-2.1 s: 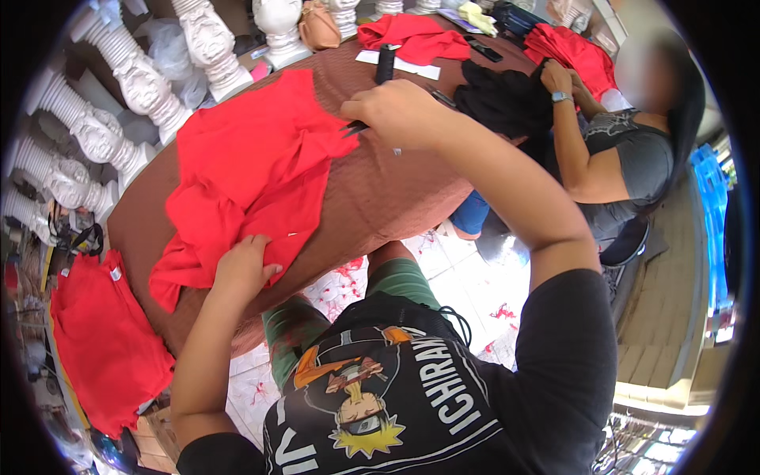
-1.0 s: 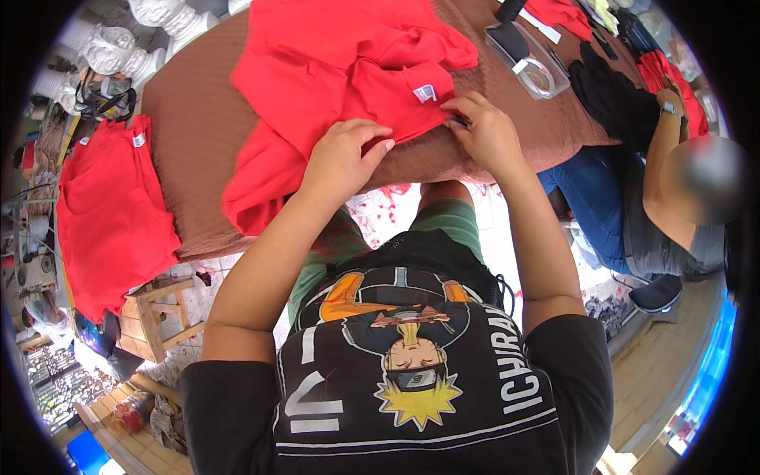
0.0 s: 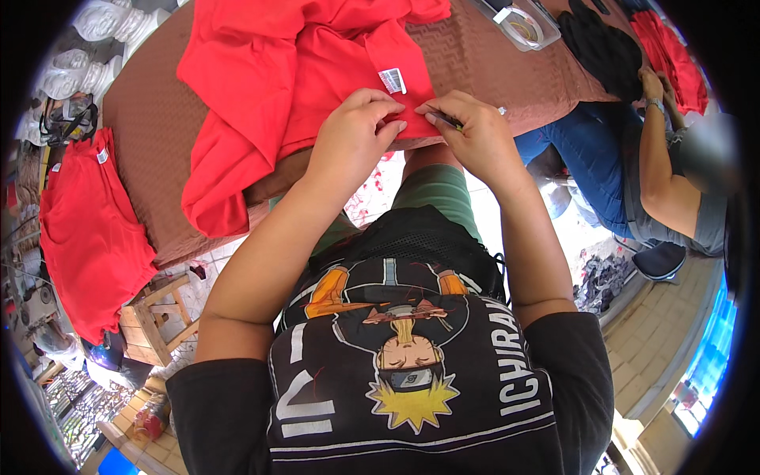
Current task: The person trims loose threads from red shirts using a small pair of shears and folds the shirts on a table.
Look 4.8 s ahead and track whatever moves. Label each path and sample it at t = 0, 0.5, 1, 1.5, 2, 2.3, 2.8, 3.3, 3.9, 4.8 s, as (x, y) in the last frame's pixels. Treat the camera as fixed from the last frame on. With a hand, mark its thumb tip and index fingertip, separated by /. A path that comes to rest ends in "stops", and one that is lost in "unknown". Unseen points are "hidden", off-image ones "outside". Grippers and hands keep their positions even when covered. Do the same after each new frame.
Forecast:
red sleeveless shirt: (297, 77) (293, 79) (284, 69) (287, 67) (269, 101) (277, 92) (279, 84) (269, 58) (275, 72) (270, 71)
small thread snips: (446, 119) (445, 130) (432, 107) (541, 89) (544, 88) (552, 96) (539, 91) (394, 113) (438, 105) (390, 116)
left hand: (400, 126)/(399, 109) (373, 120)/(370, 101) (359, 103)/(363, 82) (120, 161)/(115, 141) (85, 178)/(101, 139) (98, 162)/(170, 108) (135, 173)/(209, 80) (261, 86)/(303, 53) (339, 123)/(341, 105) (345, 130)/(348, 118)
right hand: (437, 119)/(427, 107) (421, 134)/(419, 115) (398, 108)/(400, 95) (570, 28)/(555, 29) (575, 32)/(565, 37) (585, 42)/(573, 45) (553, 28)/(538, 31) (339, 123)/(344, 106) (383, 100)/(380, 80) (391, 133)/(382, 103)

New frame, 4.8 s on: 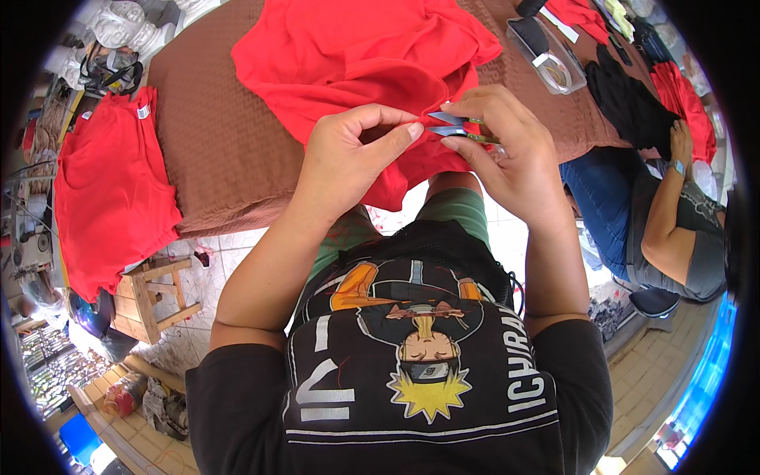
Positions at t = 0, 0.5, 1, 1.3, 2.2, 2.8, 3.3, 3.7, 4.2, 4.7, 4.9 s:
red sleeveless shirt: (362, 65) (363, 64) (349, 65) (349, 65) (404, 68) (366, 57) (360, 46) outside (354, 83) (356, 102) (358, 103)
small thread snips: (458, 126) (460, 119) (586, 72) (584, 97) (571, 171) (480, 42) (471, 34) (513, 42) (563, 59) (488, 129) (493, 125)
left hand: (415, 131)/(415, 123) (417, 131)/(417, 123) (57, 177)/(59, 162) (255, 44)/(250, 29) (342, 41)/(349, 16) (287, 28)/(268, 29) outside unknown
right hand: (455, 140)/(455, 113) (454, 133)/(454, 105) (562, 62)/(556, 29) (615, 54)/(612, 32) (540, 197)/(530, 171) (461, 37)/(460, 38) (456, 44)/(466, 46) unknown

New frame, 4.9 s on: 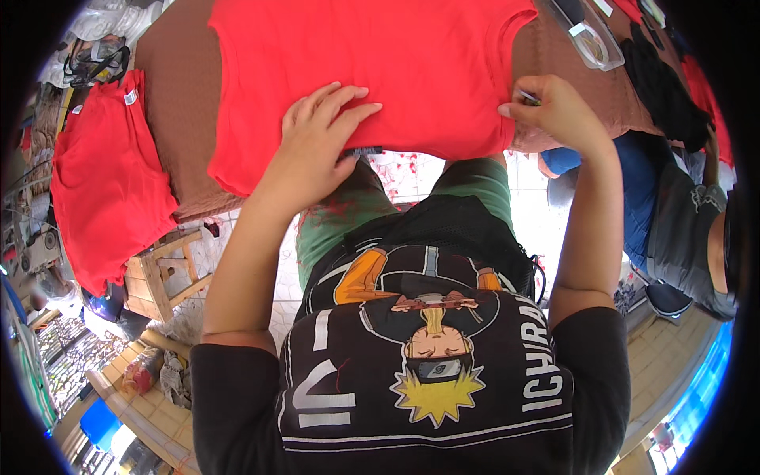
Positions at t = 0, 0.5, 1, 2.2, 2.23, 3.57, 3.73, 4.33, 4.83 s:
red sleeveless shirt: (368, 65) (366, 84) (370, 94) (367, 89) (369, 89) (364, 71) (364, 65) outside (359, 13)
small thread snips: (527, 97) (516, 53) (521, 55) (524, 54) (525, 55) (513, 58) (509, 82) (644, 94) (594, 36)
left hand: (351, 151)/(373, 109) (290, 222)/(281, 213) (350, 181)/(344, 168) (273, 209)/(255, 205) (263, 210)/(239, 205) (419, 215)/(425, 191) (360, 172)/(358, 149) (159, 109)/(162, 77) (300, 51)/(301, 13)
right hand: (499, 109)/(529, 114) (489, 42)/(500, 51) (500, 44)/(507, 50) (495, 41)/(505, 47) (495, 41)/(504, 47) (494, 45)/(503, 51) (477, 62)/(490, 50) (614, 90)/(612, 58) (588, 46)/(583, 10)

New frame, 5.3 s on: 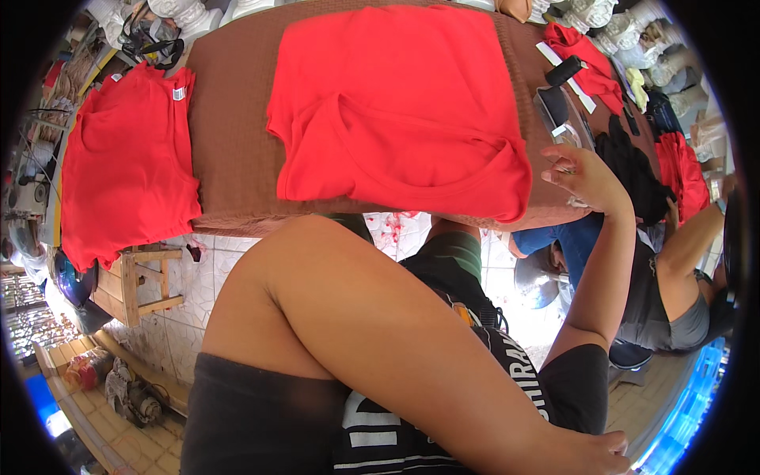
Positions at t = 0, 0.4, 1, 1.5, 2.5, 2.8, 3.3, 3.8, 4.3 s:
red sleeveless shirt: (398, 113) (398, 113) (429, 125) (609, 195) (436, 96) (435, 88) (462, 118) (444, 114) (441, 114)
small thread snips: (563, 170) (554, 155) (589, 146) hidden hidden (571, 140) (512, 119) (473, 137) (526, 138)
left hand: outside (521, 243)/(525, 238) (325, 130)/(308, 105) (109, 400)/(140, 432) (370, 330)/(401, 293) (323, 152)/(315, 132) (393, 62)/(395, 41) (500, 308)/(509, 285) (481, 297)/(492, 272)
right hand: (546, 176)/(546, 154) (538, 169)/(548, 172) (574, 139)/(572, 136) (651, 161)/(643, 138) (542, 185)/(543, 173) (549, 130)/(551, 126) (518, 126)/(528, 116) (480, 144)/(487, 136) (539, 149)/(530, 135)

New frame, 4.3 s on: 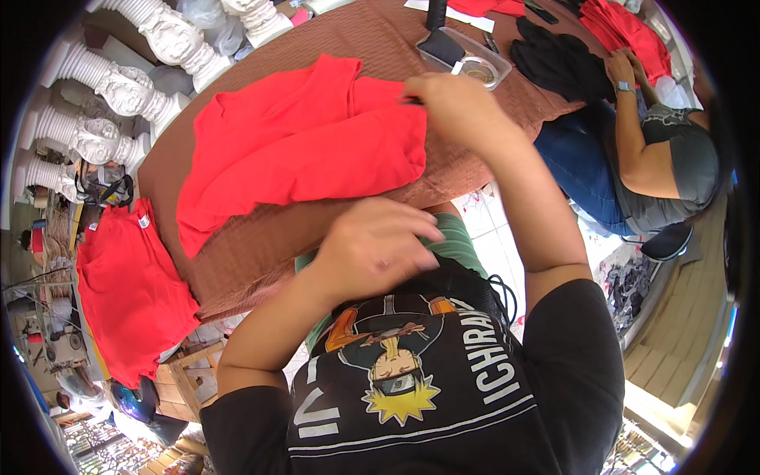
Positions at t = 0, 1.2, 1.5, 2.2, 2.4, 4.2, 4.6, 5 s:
red sleeveless shirt: (297, 142) (271, 123) (266, 125) (271, 122) (242, 99) (149, 49) (297, 160) (305, 170)
small thread snips: (411, 100) (424, 111) (415, 109) hidden hidden hidden (507, 100) (365, 209)
left hand: (422, 276)/(423, 247) (375, 131)/(366, 110) (371, 127)/(361, 116) (270, 106)/(262, 82) (158, 130)/(154, 104) unknown
right hand: (429, 100)/(414, 94) (396, 122)/(396, 124) (388, 121)/(389, 124) (362, 42)/(351, 26) outside unknown

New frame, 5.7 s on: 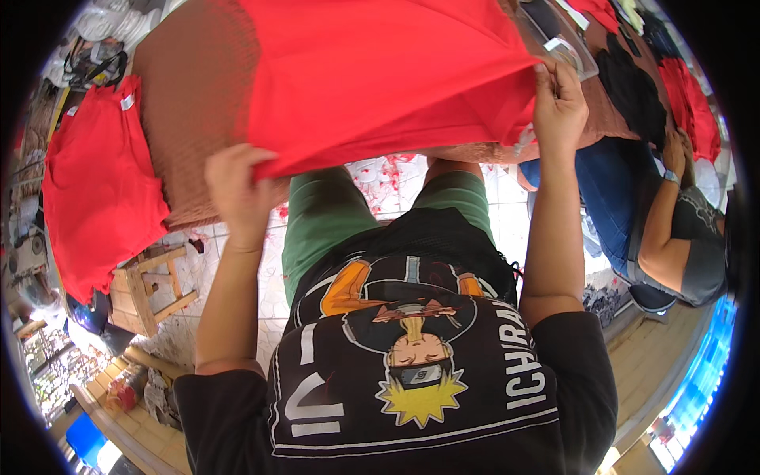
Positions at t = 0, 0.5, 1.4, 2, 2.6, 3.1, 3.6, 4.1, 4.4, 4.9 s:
red sleeveless shirt: (380, 71) (387, 72) (384, 71) (390, 63) (325, 58) (315, 42) (321, 33) (272, 52) (219, 50) (333, 12)
small thread snips: (555, 85) (469, 92) (478, 63) (436, 90) (610, 68) (557, 77) (477, 89) (418, 16) outside (609, 65)
left hand: (258, 170)/(266, 152) (347, 157)/(340, 129) (281, 103)/(276, 82) (302, 107)/(299, 89) (92, 156)/(94, 144) (389, 158)/(388, 108) (378, 147)/(389, 114) (160, 324)/(188, 288) (45, 238)/(49, 204) (200, 31)/(203, 17)
right hand: (532, 67)/(535, 61) (442, 90)/(446, 77) (444, 62)/(449, 49) (422, 88)/(421, 69) (585, 40)/(574, 28) (526, 59)/(521, 48) (459, 84)/(458, 76) (401, 15)/outside outside (582, 67)/(579, 55)

